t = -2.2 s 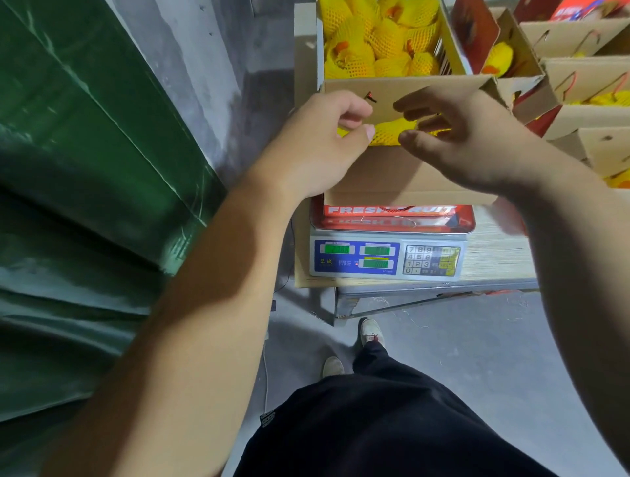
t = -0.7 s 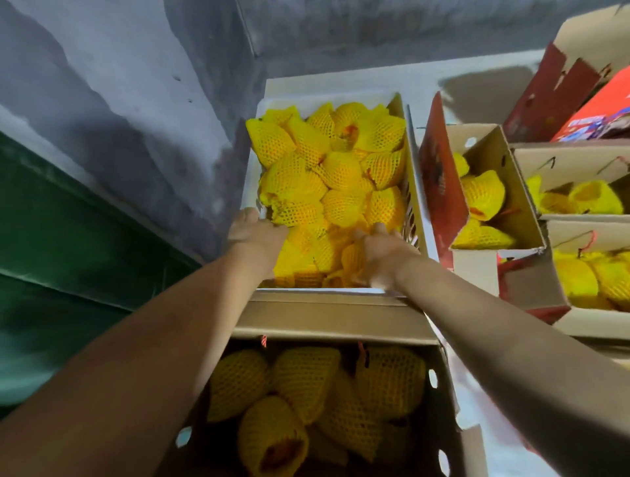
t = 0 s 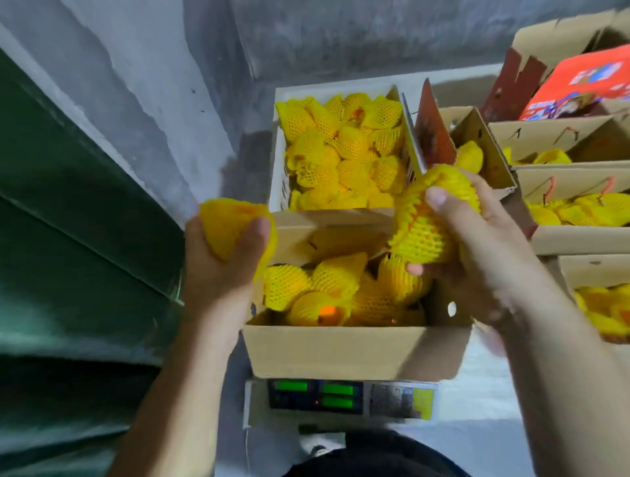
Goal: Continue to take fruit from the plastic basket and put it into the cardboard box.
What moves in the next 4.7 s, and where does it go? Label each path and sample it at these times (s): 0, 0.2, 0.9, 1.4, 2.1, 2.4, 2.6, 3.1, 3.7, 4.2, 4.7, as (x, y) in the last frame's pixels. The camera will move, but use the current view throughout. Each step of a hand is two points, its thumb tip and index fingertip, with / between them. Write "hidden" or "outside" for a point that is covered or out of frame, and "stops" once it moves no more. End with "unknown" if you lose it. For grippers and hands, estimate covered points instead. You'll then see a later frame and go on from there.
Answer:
fruit in yellow foam net: (236, 231) (302, 274) stops
fruit in yellow foam net: (433, 216) (445, 280) (256, 386) (252, 416) (330, 410) (399, 283) (350, 323) hidden hidden hidden hidden
left hand: (262, 223)/(238, 210) (294, 259)/(250, 208) (256, 463)/(264, 359) (231, 465)/(236, 381) outside/(245, 398) (257, 411)/(247, 377) (265, 402)/(274, 377) (220, 417)/(238, 401) (253, 380)/(269, 368) (334, 188)/(345, 180) (325, 159)/(298, 133)
right hand: (434, 187)/(430, 174) (452, 252)/(437, 235) (263, 428)/(255, 342) (251, 433)/(243, 409) (329, 395)/(307, 380) (379, 305)/(398, 247) (377, 330)/(381, 285) (293, 435)/(280, 378) (259, 400)/(254, 358) (367, 193)/(358, 177) (383, 171)/(379, 160)

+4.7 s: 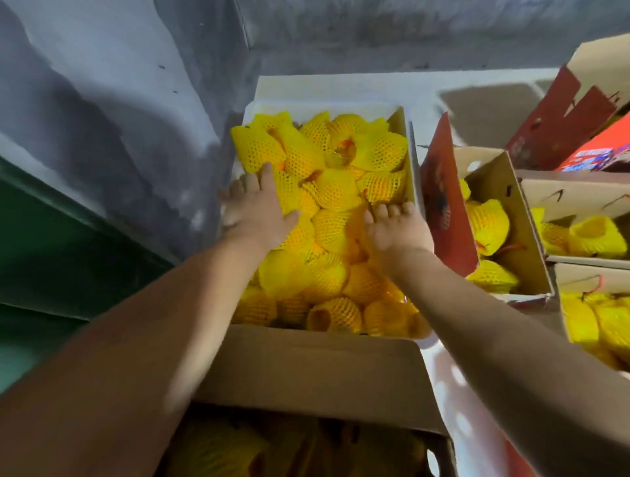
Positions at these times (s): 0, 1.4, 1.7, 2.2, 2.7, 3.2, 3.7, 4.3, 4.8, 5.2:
fruit in yellow foam net: (276, 195) (311, 470) stops
fruit in yellow foam net: (379, 231) outside outside outside outside outside outside outside stops
left hand: (296, 211)/(262, 170) outside unknown

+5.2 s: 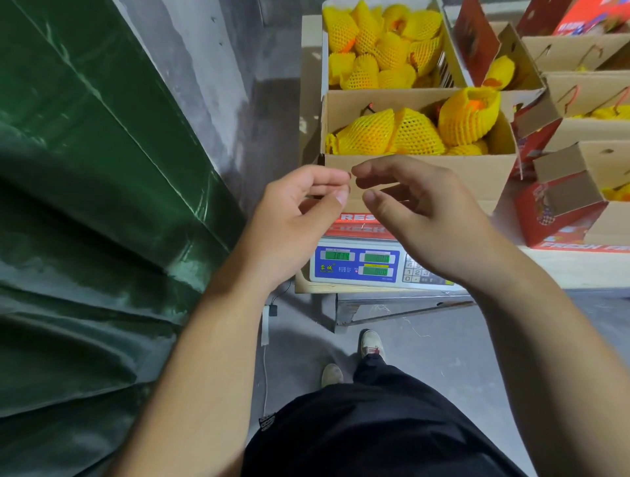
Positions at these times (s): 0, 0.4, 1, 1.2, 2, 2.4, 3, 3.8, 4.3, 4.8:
fruit in yellow foam net: hidden hidden hidden hidden (371, 66) (363, 82) (379, 38) (347, 49) hidden hidden
fruit in yellow foam net: (425, 53) (425, 53) (425, 53) (425, 53) (426, 50) (421, 61) (426, 59) (512, 119) (451, 146) (364, 149)
left hand: (342, 183)/(349, 169) (343, 191)/(348, 178) (337, 191)/(349, 179) (364, 164)/(375, 152) (378, 72)/(364, 52) (375, 93)/(355, 74) (397, 53)/(367, 31) (376, 47)/(332, 32) (345, 123)/(343, 101) (338, 172)/(335, 126)
right hand: (370, 190)/(354, 172) (365, 195)/(349, 180) (367, 187)/(351, 173) (416, 142)/(406, 129) (424, 68)/(416, 47) (417, 66)/(419, 43) (421, 50)/(426, 31) (528, 43)/(524, 50) (450, 99)/(451, 91) (349, 141)/(349, 112)

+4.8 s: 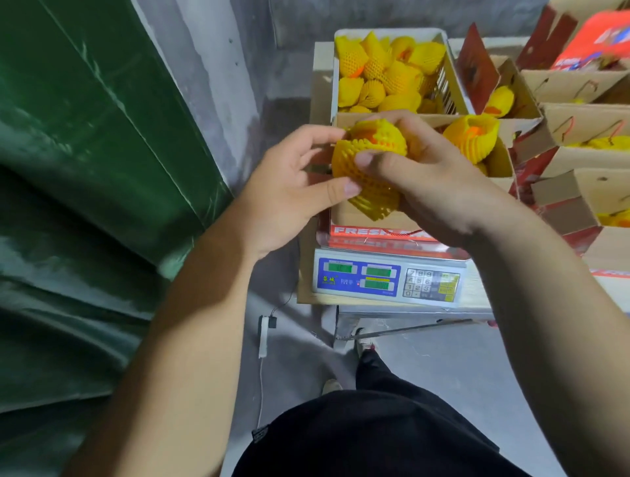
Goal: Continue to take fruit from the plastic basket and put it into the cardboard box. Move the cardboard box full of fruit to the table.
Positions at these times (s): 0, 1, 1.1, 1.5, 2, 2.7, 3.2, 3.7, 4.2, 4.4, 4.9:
open cardboard fruit box: (418, 177) (418, 177) (418, 177) (398, 192) (397, 195) (394, 194) (400, 194) (479, 223) outside outside outside
fruit in yellow foam net: (472, 138) (472, 138) (472, 138) (472, 138) (446, 159) (431, 180) outside stops
fruit in yellow foam net: (369, 167) (388, 167) (395, 130) (428, 110) stops
left hand: (346, 186)/(344, 145) (391, 90)/(392, 99) (384, 78)/(386, 78) (339, 146)/(356, 112) (337, 147)/(353, 125) (336, 143)/(338, 132) (336, 146)/(343, 144) (416, 156)/(435, 141) outside outside outside
right hand: (357, 159)/(358, 133) (396, 122)/(395, 100) (410, 82)/(416, 65) (458, 62)/(469, 39) (449, 152)/(460, 122) (422, 146)/(452, 123) (496, 168)/(482, 174) outside outside outside outside

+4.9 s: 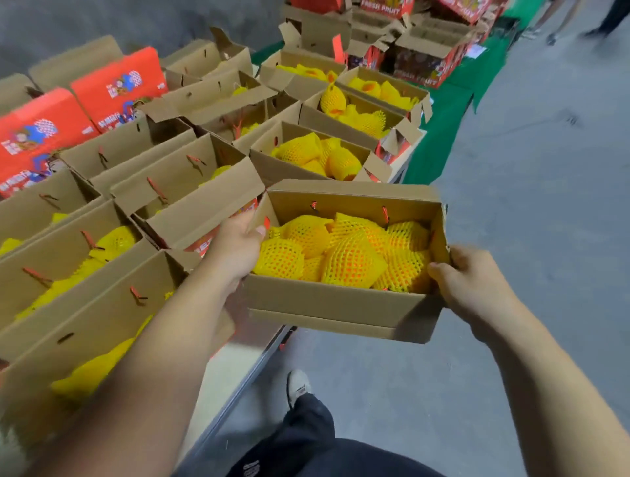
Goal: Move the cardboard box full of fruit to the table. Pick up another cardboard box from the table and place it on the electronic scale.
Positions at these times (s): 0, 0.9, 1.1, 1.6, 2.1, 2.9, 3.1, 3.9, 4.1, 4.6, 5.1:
open cardboard fruit box: (345, 261) (285, 223) (267, 243) (278, 218) (294, 209) (294, 209) (294, 209) hidden hidden hidden hidden
open cardboard fruit box: (93, 354) (93, 354) (93, 354) (93, 354) (93, 354) (150, 372) (125, 417) outside outside outside outside
left hand: (264, 225)/(274, 209) (279, 252)/(265, 244) (265, 277)/(266, 267) (278, 234)/(273, 235) (108, 356)/(86, 339) (52, 471)/(44, 414) outside unknown
right hand: (435, 269)/(432, 277) (321, 189)/(326, 177) (299, 208)/(289, 198) (303, 204)/(296, 194) (189, 287)/(184, 275) (179, 303)/(181, 312) (134, 334)/(117, 322) outside outside unknown

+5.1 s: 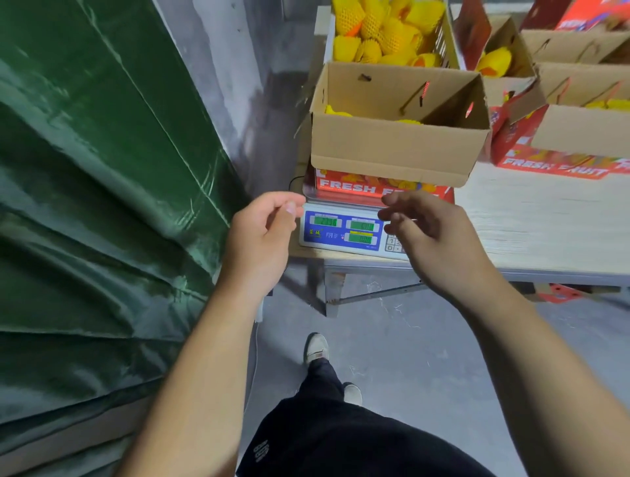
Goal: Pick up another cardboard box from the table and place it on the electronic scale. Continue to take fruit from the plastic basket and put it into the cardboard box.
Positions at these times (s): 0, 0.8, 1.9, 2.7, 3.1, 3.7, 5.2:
fruit in yellow foam net: hidden hidden (364, 64) (372, 59) (395, 26) (351, 48) hidden
bunch of fruit in yellow foam nets: hidden hidden (402, 42) (393, 39) (399, 36) (428, 10) (360, 57)
left hand: (288, 204)/(306, 198) (356, 59)/(375, 47) (366, 93)/(370, 74) (390, 57)/(370, 49) (414, 27)/(403, 14) (378, 28)/(363, 17) (347, 85)/(342, 65)
right hand: (399, 214)/(385, 203) (422, 61)/(410, 50) (408, 89)/(412, 58) (380, 35)/(403, 28) (389, 38)/(397, 34) (421, 13)/outside (336, 68)/(332, 63)

